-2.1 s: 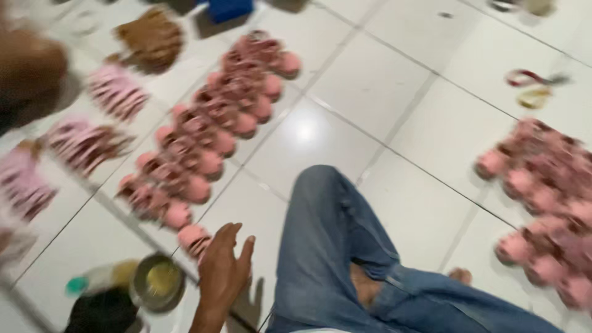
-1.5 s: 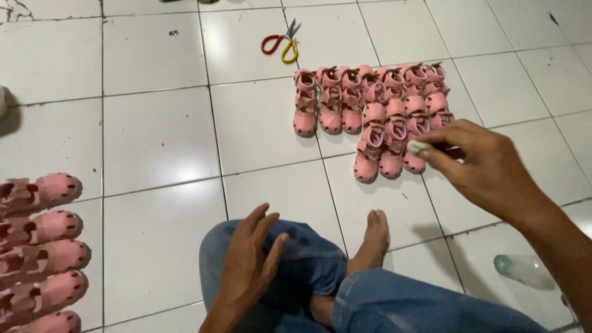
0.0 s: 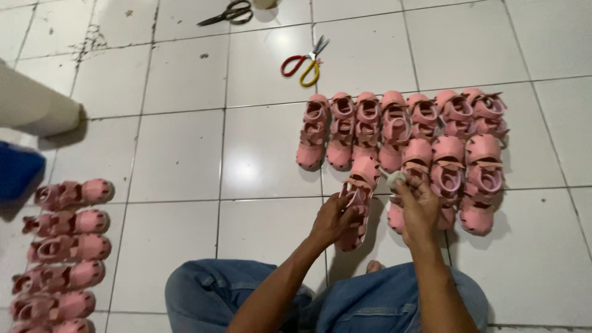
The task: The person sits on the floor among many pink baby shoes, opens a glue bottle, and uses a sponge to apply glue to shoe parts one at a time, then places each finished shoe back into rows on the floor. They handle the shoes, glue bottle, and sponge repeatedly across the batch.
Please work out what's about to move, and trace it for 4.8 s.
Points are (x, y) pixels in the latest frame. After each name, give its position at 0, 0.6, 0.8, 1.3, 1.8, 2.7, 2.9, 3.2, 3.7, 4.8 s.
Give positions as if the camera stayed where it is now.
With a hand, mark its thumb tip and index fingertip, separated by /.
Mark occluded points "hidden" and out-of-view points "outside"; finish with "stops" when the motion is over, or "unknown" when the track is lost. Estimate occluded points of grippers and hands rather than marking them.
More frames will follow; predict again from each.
pale green sponge: (396, 180) (296, 226) (305, 213) (302, 230) (292, 250) (272, 286) (264, 285) (289, 289) hidden (313, 236)
pink baby shoe: (352, 229) (238, 307) (250, 304) (265, 291) (295, 311) (264, 312) (266, 312) (250, 301) (260, 302) (296, 289)
pink baby shoe: (362, 181) (275, 268) (285, 256) (332, 231) stops
left hand: (359, 207)/(356, 195) (248, 319)/(225, 274) (253, 322)/(235, 290) (278, 310)/(241, 281) (291, 318)/(299, 294) (259, 307)/(254, 296) (263, 300)/(255, 293) (239, 300)/(242, 285) (251, 298)/(249, 288) (254, 271)/(276, 266)
right hand: (397, 179)/(399, 175) (302, 224)/(300, 220) (307, 210)/(310, 205) (310, 228)/(310, 223) (293, 256)/(297, 245) (273, 293)/(272, 279) (276, 299)/(272, 287) (292, 298)/(287, 284) (267, 300)/(256, 288) (322, 242)/(320, 237)

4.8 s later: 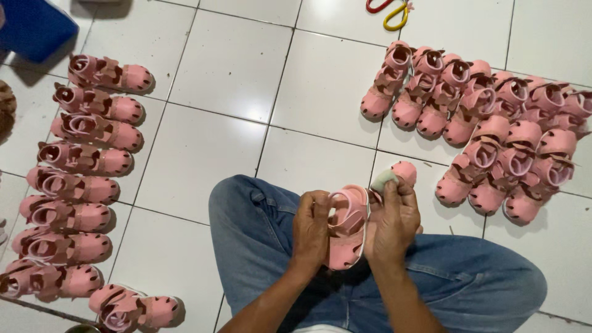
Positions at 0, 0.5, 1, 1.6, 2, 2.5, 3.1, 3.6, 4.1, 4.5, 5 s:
pale green sponge: (383, 180) (475, 164) (429, 167) (448, 187) (456, 191) (429, 195) (410, 193) (389, 213) (388, 213) (403, 229) (379, 238)
pink baby shoe: (347, 227) (325, 153) stops
pink baby shoe: (401, 176) (401, 176) (398, 185) (394, 207) (396, 211) (387, 203) (363, 248) (360, 273) (366, 272) (363, 256) (359, 259)
left hand: (322, 196)/(334, 200) (346, 162)/(322, 138) (386, 207)/(381, 178) (346, 188)/(365, 175) (350, 202)/(373, 187) (379, 199)/(377, 182) (361, 234)/(375, 199) (358, 263)/(378, 213) (367, 261)/(380, 211) (369, 250)/(367, 227) (371, 259)/(366, 223)
right hand: (392, 188)/(391, 183) (481, 169)/(482, 165) (435, 169)/(437, 163) (452, 194)/(456, 189) (462, 200)/(468, 194) (439, 203)/(443, 195) (432, 196)/(430, 180) (399, 210)/(404, 199) (392, 219)/(396, 201) (408, 242)/(410, 221) (386, 252)/(383, 230)

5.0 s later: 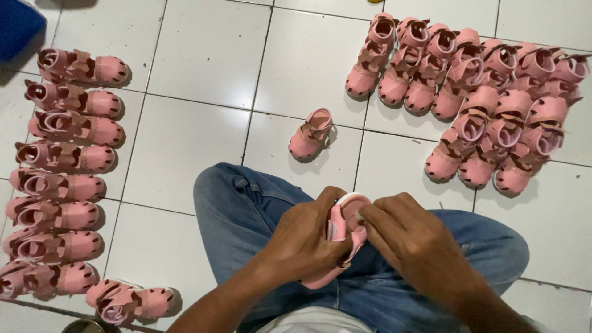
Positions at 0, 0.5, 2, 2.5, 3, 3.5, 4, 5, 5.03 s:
pale green sponge: (359, 216) (387, 219) (368, 217) (369, 221) (370, 224) (352, 224) (371, 228) (391, 207) (391, 204)
pink baby shoe: (338, 238) (329, 241) (336, 242) (334, 241) (328, 242) (332, 243) (328, 247) (348, 225) (350, 220)
left hand: (352, 237)/(347, 202) (337, 229)/(338, 204) (355, 235)/(340, 209) (344, 231)/(338, 208) (335, 226)/(333, 212) (339, 237)/(337, 211) (336, 235)/(335, 218) (329, 201)/(340, 202) (326, 198)/(336, 200)
right hand: (367, 230)/(362, 208) (395, 234)/(394, 213) (368, 232)/(367, 210) (371, 238)/(362, 216) (374, 234)/(372, 216) (362, 237)/(358, 221) (371, 237)/(370, 219) (393, 214)/(394, 207) (396, 211)/(396, 204)

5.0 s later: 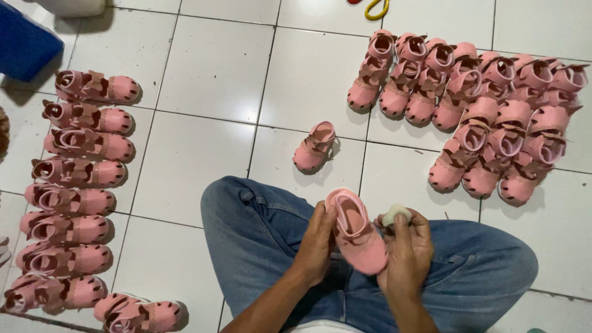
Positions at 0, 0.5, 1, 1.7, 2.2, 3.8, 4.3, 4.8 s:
pale green sponge: (396, 215) (391, 205) (421, 192) (453, 166) (353, 162) hidden (381, 164) (363, 166)
pink baby shoe: (314, 147) (314, 147) (321, 140) (338, 168) (290, 204) (124, 267) stops
pink baby shoe: (355, 231) (370, 240) (381, 212) (403, 189) (338, 195) (164, 266) stops
left hand: (331, 209)/(341, 211) (368, 259)/(368, 222) (345, 130)/(337, 109) (327, 189)/(328, 148) (280, 224)/(278, 178) (161, 245)/(139, 245) (190, 197)/(178, 187) (354, 158)/(352, 144)
right hand: (401, 222)/(401, 215) (398, 205)/(396, 200) (424, 190)/(429, 188) (454, 167)/(457, 163) (352, 162)/(355, 157) (401, 121)/(400, 127) (379, 159)/(380, 154) (343, 177)/(347, 172)

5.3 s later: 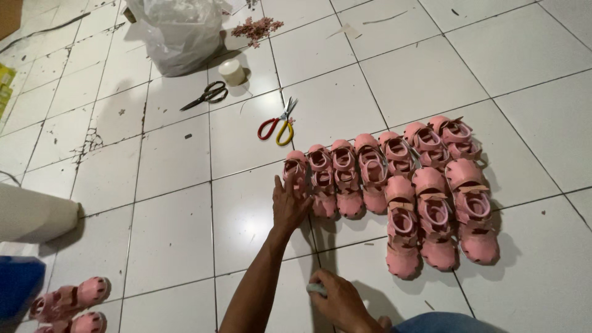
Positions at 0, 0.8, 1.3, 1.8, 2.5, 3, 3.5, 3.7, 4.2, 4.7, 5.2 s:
pale green sponge: (316, 289) (340, 260) (347, 271) (306, 270) (306, 303) outside outside outside (326, 315) (319, 304) (353, 317)
pink baby shoe: (295, 167) (294, 280) (292, 284) outside outside outside outside outside outside outside (225, 317)
pink baby shoe: (296, 196) (333, 312) (320, 310) stops
left hand: (315, 196)/(293, 165) (319, 310)/(300, 287) (282, 288)/(281, 266) outside/(263, 324) outside outside outside outside outside outside (220, 297)/(219, 286)
right hand: (312, 292)/(314, 282) (333, 262)/(338, 255) (336, 270)/(341, 261) (309, 273)/(310, 265) (314, 309)/(314, 297) outside outside outside (327, 319)/(331, 301) (321, 311)/(326, 293) (353, 315)/(346, 284)

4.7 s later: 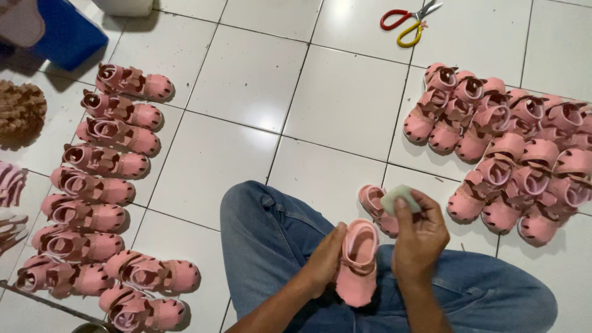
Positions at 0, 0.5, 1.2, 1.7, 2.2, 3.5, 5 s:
pale green sponge: (400, 199) (395, 226) (350, 241) (428, 241) (415, 228) (377, 223) (399, 217)
pink baby shoe: (357, 262) (319, 166) stops
pink baby shoe: (378, 206) (378, 206) (359, 211) (366, 246) (353, 252) (353, 258) (377, 250)
left hand: (342, 226)/(361, 234) (297, 153)/(290, 145) (344, 201)/(367, 210) (370, 246)/(379, 225) (362, 232)/(369, 232) (367, 243)/(353, 240) (367, 268)/(366, 221)
right hand: (401, 204)/(410, 194) (398, 225)/(401, 201) (347, 247)/(351, 224) (426, 250)/(434, 224) (411, 234)/(418, 213) (392, 251)/(381, 231) (409, 217)/(410, 212)

